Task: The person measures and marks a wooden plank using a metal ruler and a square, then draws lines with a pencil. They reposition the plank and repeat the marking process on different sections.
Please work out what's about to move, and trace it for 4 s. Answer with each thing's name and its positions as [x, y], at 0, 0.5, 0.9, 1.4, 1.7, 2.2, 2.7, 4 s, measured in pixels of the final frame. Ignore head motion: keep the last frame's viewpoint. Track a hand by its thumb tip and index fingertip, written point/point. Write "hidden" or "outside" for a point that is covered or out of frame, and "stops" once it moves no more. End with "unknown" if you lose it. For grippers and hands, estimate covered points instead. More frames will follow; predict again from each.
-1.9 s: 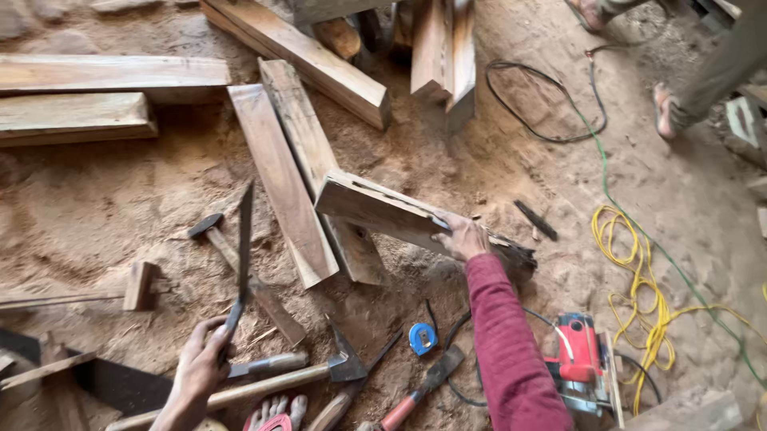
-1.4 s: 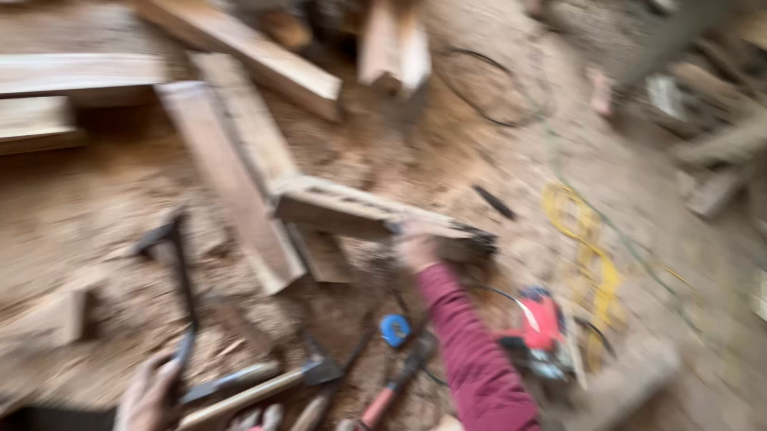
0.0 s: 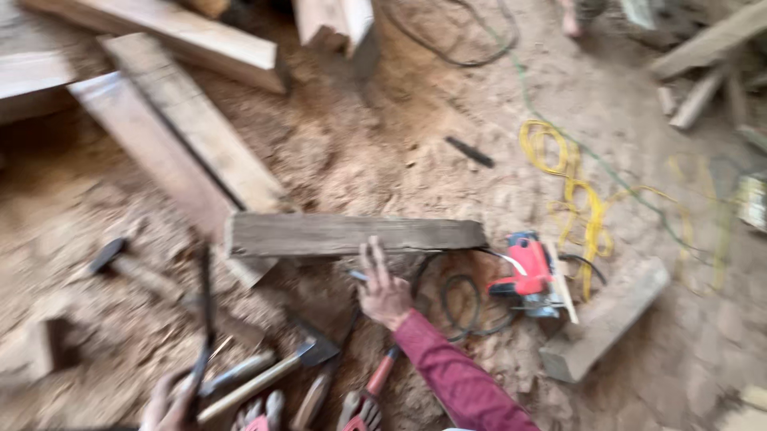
dark metal try square: [206, 317] [335, 276] [330, 293] [307, 271] [389, 215] [298, 197] [296, 200] [273, 193]
light blue marking pencil: [358, 277] [332, 307] [307, 336] [216, 350] [220, 356] [194, 373] [194, 354] [182, 254]
left hand: [198, 361]/[195, 351] [299, 352]/[281, 313] [292, 349]/[295, 330] [208, 336]/[222, 335] [212, 342]/[226, 341] [186, 359]/[203, 355] [193, 350]/[206, 341] [188, 256]/[191, 243]
right hand: [361, 282]/[369, 239] [302, 353]/[278, 351] [322, 351]/[304, 354] [341, 313]/[340, 325] [386, 253]/[384, 233] [333, 265]/[331, 241] [329, 267]/[329, 243] [311, 267]/[305, 242]

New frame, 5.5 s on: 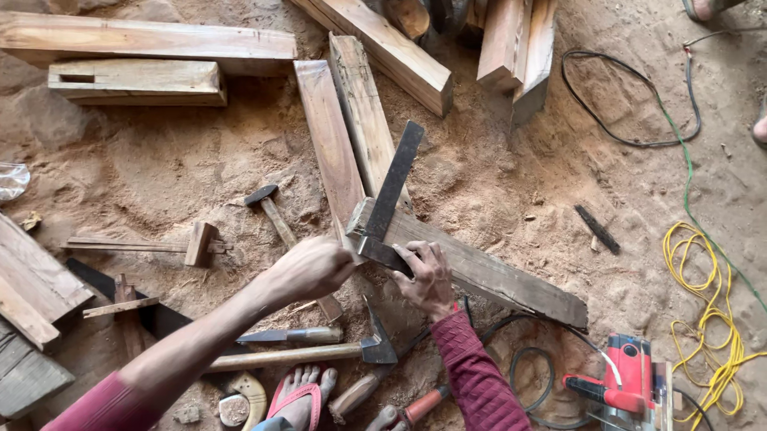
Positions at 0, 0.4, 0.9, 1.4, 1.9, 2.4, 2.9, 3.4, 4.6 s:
weathered grey wooden plank: [470, 266] [470, 266] [464, 263] [361, 217] [340, 203] stops
dark metal try square: [388, 198] [349, 238] [280, 233] [251, 229] [370, 294] [411, 265] [407, 264] [400, 275] [401, 273]
light blue marking pencil: [357, 249] [347, 263] [333, 282] [306, 275] [380, 330] [435, 372] [454, 388] [457, 380] [435, 263]
left hand: [350, 257]/[339, 268] [351, 351]/[347, 326] [341, 335]/[333, 305] [318, 336]/[310, 307] [326, 404]/[348, 369] [341, 239]/[358, 233] [403, 192]/[406, 181] [395, 214]/[410, 191] [398, 209]/[411, 189]
right hand: [392, 270]/[399, 246] [350, 324]/[364, 293] [483, 286]/[491, 245] [374, 249]/[382, 197] [356, 356]/[348, 341] [444, 378]/[444, 384] [455, 398]/[451, 388] [458, 386]/[452, 376] [428, 252]/[426, 247]

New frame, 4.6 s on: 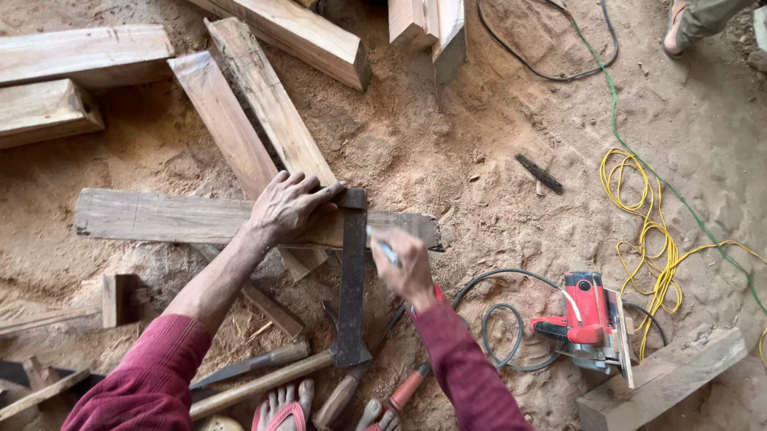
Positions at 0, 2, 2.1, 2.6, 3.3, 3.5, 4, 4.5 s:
weathered grey wooden plank: [243, 220] [376, 239] [369, 222] [266, 210] stops
dark metal try square: [352, 269] hidden hidden [289, 227] [373, 213] stops
light blue marking pencil: [386, 249] [440, 253] [444, 236] [438, 225] [451, 244] [455, 251] [463, 251] [452, 248]
right hand: [377, 240]/[374, 234] [439, 234]/[425, 239] [440, 214]/[431, 216] [429, 224]/[427, 213] [440, 236]/[448, 217] [447, 241]/[456, 223] [462, 245]/[459, 227] [452, 244]/[440, 229]

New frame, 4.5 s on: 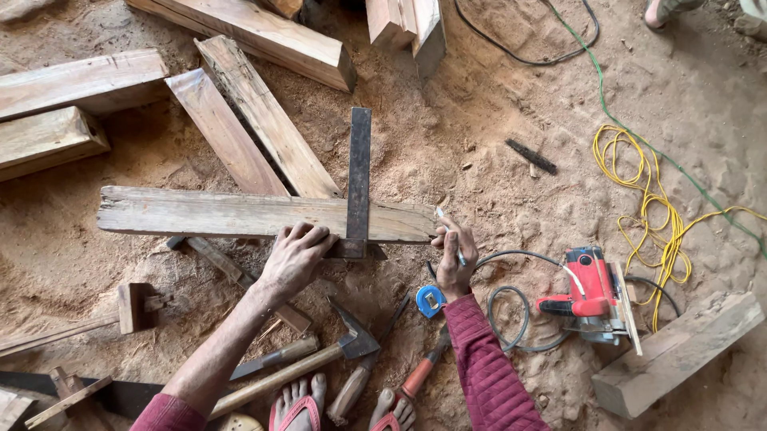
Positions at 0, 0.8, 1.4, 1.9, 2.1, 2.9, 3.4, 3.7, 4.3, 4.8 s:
weathered grey wooden plank: [266, 217] [266, 217] [266, 217] [276, 215] [273, 214] [270, 258] [286, 244] [349, 226] [360, 248] [416, 301]
dark metal try square: [358, 189] [357, 189] [323, 201] [165, 294] [194, 291] stops
light blue marking pencil: [453, 237] [390, 236] [475, 228] [438, 213] [437, 219] [433, 266] [463, 230] [496, 217] hidden hidden
left hand: [322, 265]/[334, 234] [322, 263]/[335, 234] [295, 279]/[302, 252] [214, 357]/[191, 330] [219, 355]/[206, 327] [221, 241]/[168, 264] [71, 223]/[131, 213] [215, 271]/[211, 236] [279, 327]/[252, 263] [321, 392]/[318, 355]
right hand: [453, 232]/[440, 219] [381, 231]/[378, 229] [462, 223]/[455, 218] [416, 214]/[423, 204] [414, 222]/[437, 198] [397, 300]/[420, 266] [468, 258]/[453, 226] [463, 233]/[488, 204] [452, 327]/[470, 313] [406, 369]/[364, 355]

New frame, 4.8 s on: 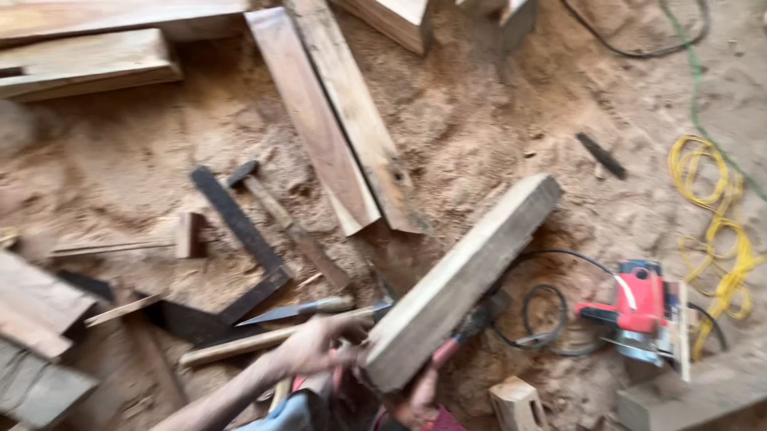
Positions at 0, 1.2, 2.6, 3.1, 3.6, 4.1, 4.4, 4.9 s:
weathered grey wooden plank: [461, 281] [469, 254] [517, 240] [515, 243] [506, 244] [511, 246] [510, 246] [501, 254]
wooden marking gauge: [185, 237] [371, 314] [464, 255] [475, 252] [446, 273] [464, 273] [438, 293] [386, 280]
left hand: [356, 351]/[357, 315] [373, 348]/[368, 301] [469, 277]/[460, 240] [477, 277]/[482, 231] [443, 296]/[452, 251] [459, 298]/[462, 254] [435, 314]/[439, 267] [412, 325]/[386, 257]
right hand: [437, 346]/[395, 324] [434, 335]/[386, 316] [472, 310]/[427, 286] [469, 314]/[426, 288] [460, 317]/[416, 294] [463, 325]/[427, 298] [468, 317]/[431, 288] [480, 320]/[426, 291]

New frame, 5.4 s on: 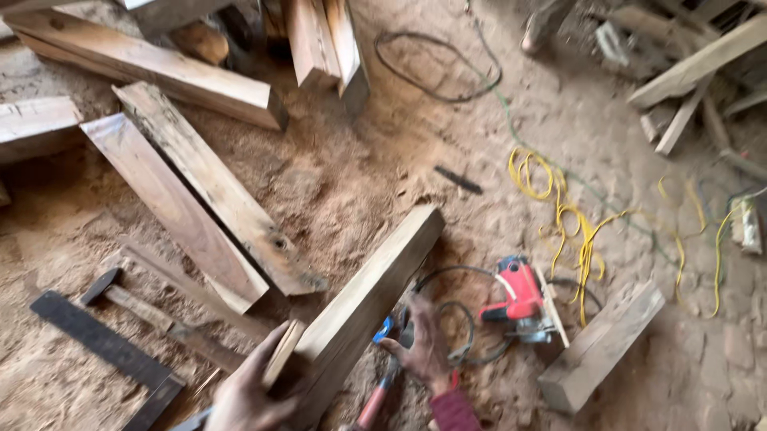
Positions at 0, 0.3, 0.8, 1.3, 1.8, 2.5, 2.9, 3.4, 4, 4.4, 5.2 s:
weathered grey wooden plank: [360, 311] [343, 317] [316, 325] [329, 342] [328, 341] [313, 317] [321, 317] stops
wooden marking gauge: [280, 351] [241, 356] [44, 295] [169, 297] [217, 298] [235, 301] [282, 314] [257, 279] [255, 269] [261, 282] [266, 296]
left hand: [307, 390]/[286, 322] [264, 389]/[254, 327] [70, 294]/[51, 272] [182, 306]/[169, 284] [242, 312]/[214, 284] [258, 304]/[221, 287] [298, 321]/[269, 300] [276, 289]/[242, 274] [274, 285]/[247, 265] [283, 275]/[245, 263] [289, 281]/[244, 275]
right hand: [386, 341]/[400, 303] [377, 300]/[356, 275] [367, 361]/[366, 301] [355, 376]/[346, 349] [356, 372]/[352, 343] [320, 376]/[353, 316] [320, 362]/[348, 323] [325, 377]/[344, 331] [325, 377]/[344, 331] [325, 374]/[344, 328] [320, 371]/[342, 330]

